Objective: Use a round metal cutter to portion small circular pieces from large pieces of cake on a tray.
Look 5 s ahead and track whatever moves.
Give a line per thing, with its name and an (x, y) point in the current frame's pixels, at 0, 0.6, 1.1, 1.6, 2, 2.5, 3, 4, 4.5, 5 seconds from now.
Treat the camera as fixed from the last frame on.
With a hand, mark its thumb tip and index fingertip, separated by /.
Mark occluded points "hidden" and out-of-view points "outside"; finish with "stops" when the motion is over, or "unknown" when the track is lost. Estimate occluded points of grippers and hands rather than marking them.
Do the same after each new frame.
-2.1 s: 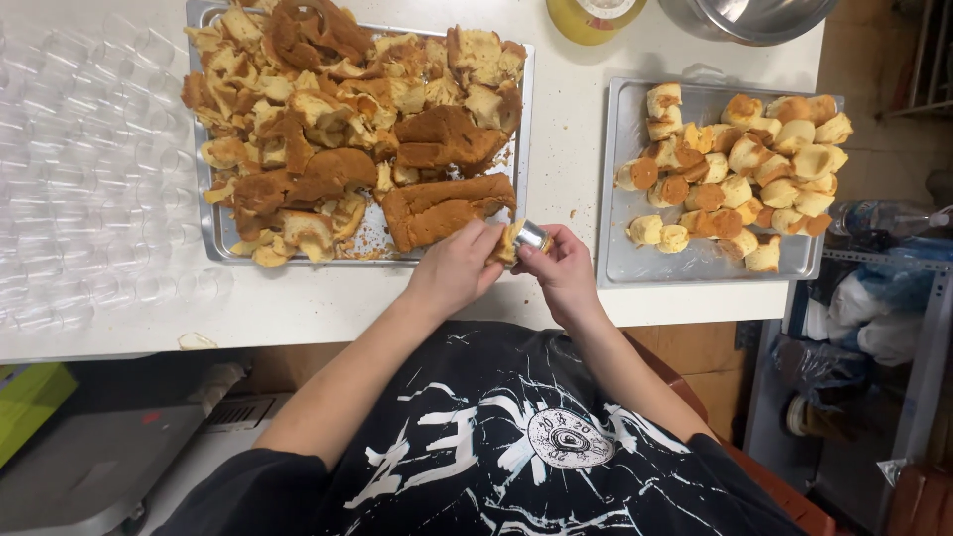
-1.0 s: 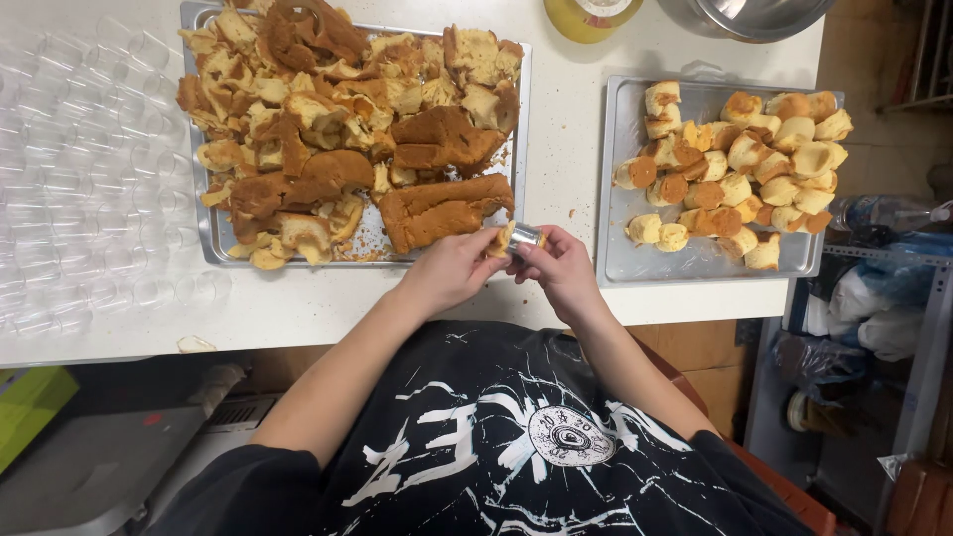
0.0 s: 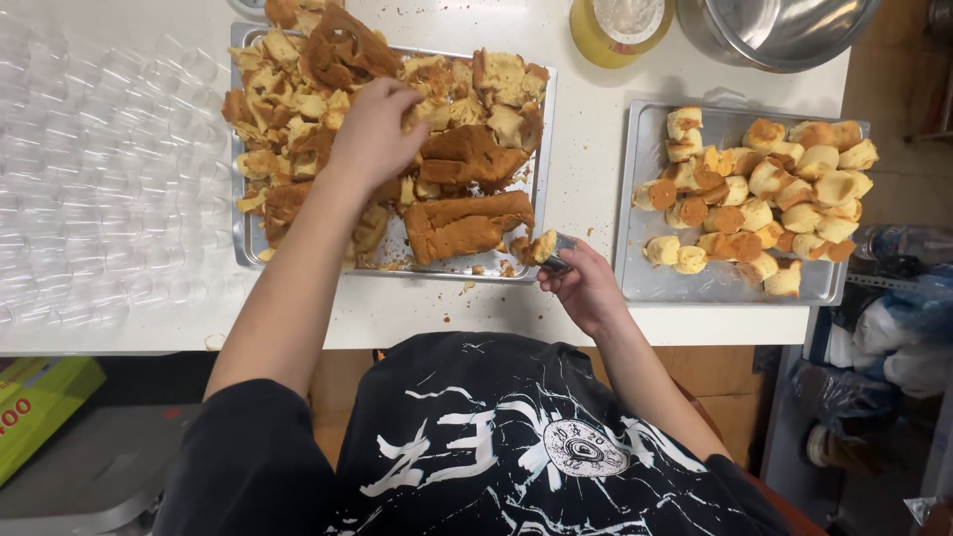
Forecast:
round metal cutter: (560, 252) (548, 253) (553, 258) (551, 263) (551, 254) (558, 249) (528, 249) (601, 276) (706, 294) (734, 324)
small round cake piece: (545, 246) (527, 253) (534, 259) (531, 264) (529, 254) (539, 248) (537, 247) (528, 256) (648, 281) (704, 290)
small cake scrap: hidden hidden hidden hidden (512, 249) (451, 192) hidden hidden hidden hidden
left hand: (420, 120)/(415, 100) (523, 265)/(522, 234) (525, 271)/(528, 244) (516, 265)/(522, 250) (506, 250)/(515, 237) (458, 202)/(452, 176) (545, 265)/(538, 225) (546, 268)/(538, 235) (679, 319)/(662, 255) (747, 325)/(752, 268)
right hand: (566, 251)/(550, 243) (547, 267)/(535, 238) (553, 272)/(540, 243) (549, 273)/(536, 249) (555, 263)/(533, 240) (561, 259)/(543, 233) (520, 275)/(540, 225) (583, 299)/(615, 260) (733, 301)/(704, 268) (734, 302)/(717, 281)

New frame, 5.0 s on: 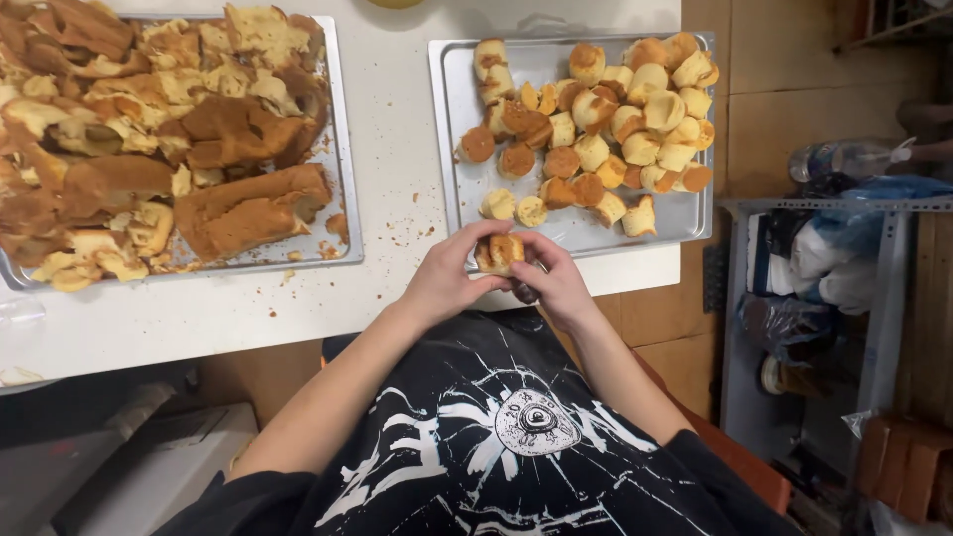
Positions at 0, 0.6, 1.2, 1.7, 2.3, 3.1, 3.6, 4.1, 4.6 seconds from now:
round metal cutter: (526, 286) (589, 251) (403, 267) (249, 236) (266, 233) (269, 236) (275, 234) (288, 226) (283, 232)
small round cake piece: (499, 253) (557, 241) (530, 242) stops
long brown cake slab: (252, 213) (252, 213) (252, 213) (252, 213) (252, 213) (252, 213) (252, 213) (275, 205) (279, 203)
left hand: (510, 288)/(505, 226) (421, 250)/(416, 223) (160, 221)/(159, 206) (226, 241)/(230, 231) (235, 227)/(241, 233) (243, 231)/(229, 240) (253, 230)/(236, 241) (262, 245)/(246, 188) (252, 242)/(253, 189)
right hand: (519, 264)/(510, 242) (562, 255)/(578, 228) (385, 253)/(392, 245) (237, 263)/(228, 213) (278, 226)/(279, 224) (280, 224)/(285, 229) (283, 222)/(290, 229) (297, 225)/(307, 234) (294, 229)/(297, 245)

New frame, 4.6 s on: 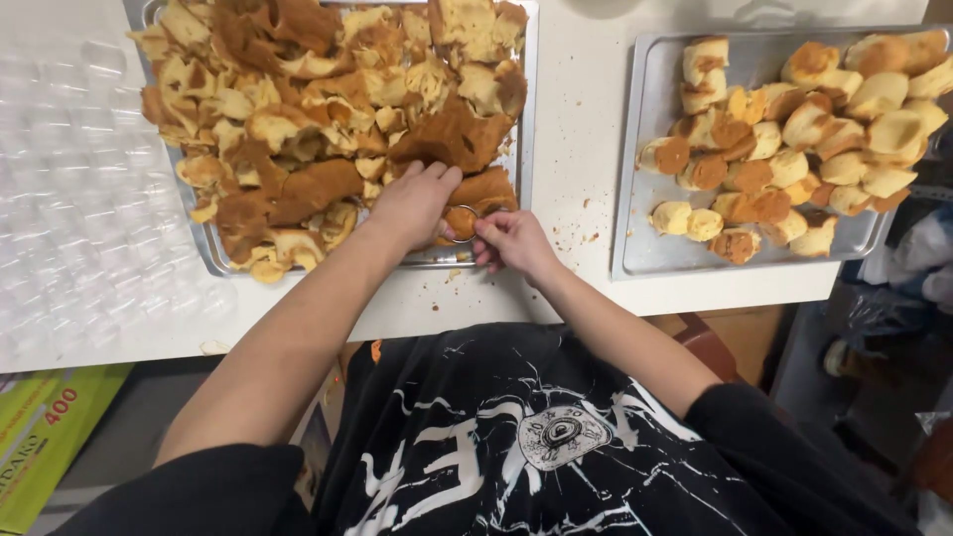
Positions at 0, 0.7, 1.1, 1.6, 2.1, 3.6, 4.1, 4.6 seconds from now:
round metal cutter: (460, 223) (463, 225) (457, 220) (469, 221) (464, 214) (473, 210) (478, 208) (486, 207)
long brown cake slab: (468, 197) (454, 207) (449, 208) (457, 201) (453, 194) stops
left hand: (448, 238)/(452, 184) (457, 257)/(445, 176) (443, 243)/(448, 171) (451, 219)/(452, 177) (442, 216)/(445, 175) (452, 243)/(452, 173) stops
right hand: (478, 223)/(476, 238) (465, 256)/(465, 209) (472, 246)/(459, 205) (493, 222)/(496, 222) (480, 212)/(484, 224) (459, 213)/(496, 186) (458, 215)/(495, 188) (468, 207)/(499, 190)

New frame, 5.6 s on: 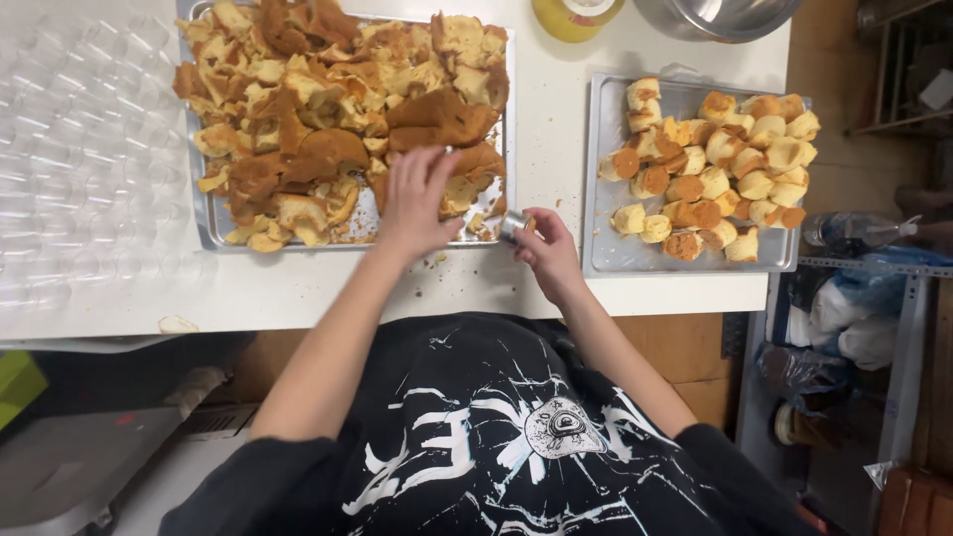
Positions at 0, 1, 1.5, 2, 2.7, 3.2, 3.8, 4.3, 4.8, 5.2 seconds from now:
round metal cutter: (514, 226) (634, 242) (747, 221) (753, 231) (652, 223) (447, 200) (426, 191) stops
small round cake piece: (526, 225) (599, 229) (630, 236) (659, 255) (646, 251) (636, 248) stops
long brown cake slab: (453, 179) (435, 178) (435, 178) (435, 178) (435, 178) (435, 178) (434, 167) stops
left hand: (461, 223)/(456, 149) (616, 233)/(617, 219) (653, 253)/(648, 220) (677, 269)/(683, 239) (471, 226)/(460, 208) (390, 198)/(378, 190) (421, 181)/(407, 195) (422, 186)/(392, 156) (420, 185)/(403, 155) (419, 181)/(403, 153)
right hand: (518, 233)/(524, 215) (614, 264)/(642, 223) (719, 239)/(748, 207) (728, 245)/(754, 217) (649, 233)/(646, 213) (454, 231)/(442, 178) (436, 189)/(446, 166) (451, 187)/(452, 191) (450, 185)/(452, 189) (445, 178)/(450, 184)

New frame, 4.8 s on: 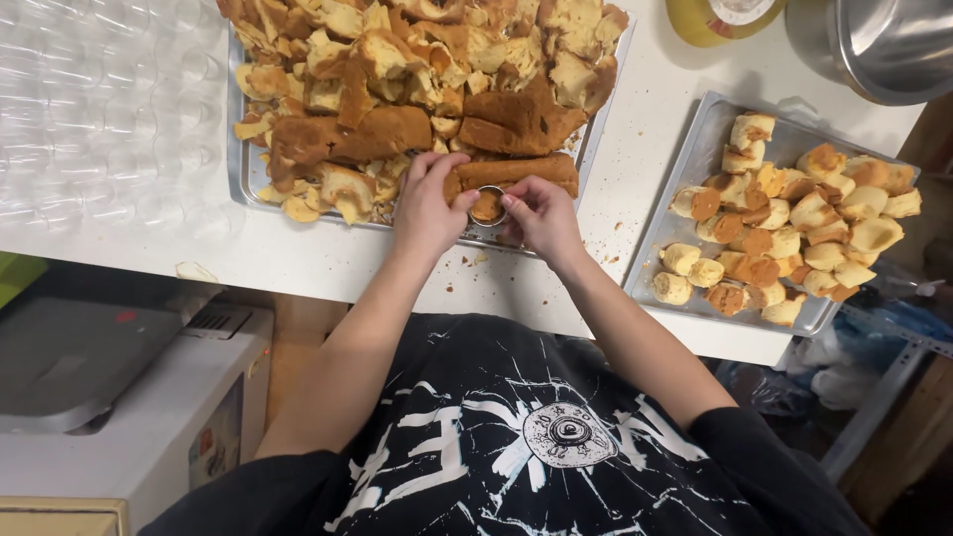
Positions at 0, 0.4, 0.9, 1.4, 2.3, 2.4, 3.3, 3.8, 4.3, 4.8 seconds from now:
round metal cutter: (487, 205) (484, 199) hidden hidden hidden hidden hidden hidden hidden (571, 227)
long brown cake slab: (496, 176) (492, 167) (505, 170) (491, 193) (540, 144) (539, 146) (510, 176) (508, 184) (512, 178) (549, 176)
large metal tray of cake: (417, 107) (417, 107) (417, 107) (417, 107) (445, 84) (438, 92) (440, 87) (444, 96) (435, 83) (463, 108)
left hand: (475, 196)/(463, 160) (473, 188)/(462, 154) (526, 262)/(560, 233) (510, 279)/(548, 240) (556, 231)/(578, 203) (552, 237)/(580, 211) (541, 270)/(584, 230) (547, 260)/(574, 241) (526, 265)/(571, 246) (541, 213)/(562, 167)
right hand: (505, 197)/(506, 201) (500, 188)/(504, 194) (582, 251)/(579, 240) (595, 244)/(590, 234) (621, 189)/(638, 167) (610, 198)/(632, 174) (581, 224)/(607, 191) (584, 238)/(605, 204) (574, 232)/(600, 205) (561, 242)/(572, 214)

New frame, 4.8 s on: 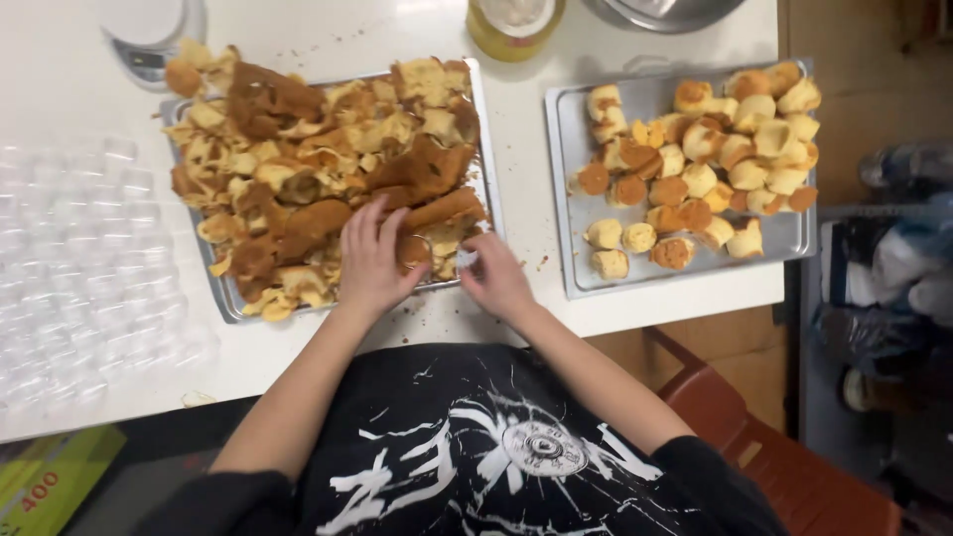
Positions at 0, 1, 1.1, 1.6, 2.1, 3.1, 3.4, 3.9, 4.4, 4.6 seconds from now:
round metal cutter: (468, 259) (421, 261) (420, 259) (423, 263) (428, 273) (472, 273) (518, 281) (602, 265) (734, 252) (741, 251)
small round cake piece: hidden hidden hidden hidden (430, 279) (482, 279) (509, 272) (591, 257) (668, 223) (684, 206)
long brown cake slab: (432, 223) (425, 221) (426, 219) (427, 223) (430, 227) (428, 244) stops
left hand: (425, 258)/(414, 218) (423, 279)/(398, 212) (420, 277)/(398, 211) (412, 279)/(400, 214) (413, 279)/(402, 212) (486, 273)/(477, 253) (536, 293)/(519, 256) (616, 285)/(592, 237) (651, 240)/(672, 205) (674, 230)/(683, 197)
right hand: (461, 275)/(465, 248) (431, 278)/(413, 241) (430, 282)/(411, 240) (433, 284)/(420, 251) (437, 279)/(429, 265) (468, 297)/(476, 265) (513, 307)/(536, 273) (599, 293)/(626, 260) (715, 268)/(755, 244) (724, 264)/(763, 242)

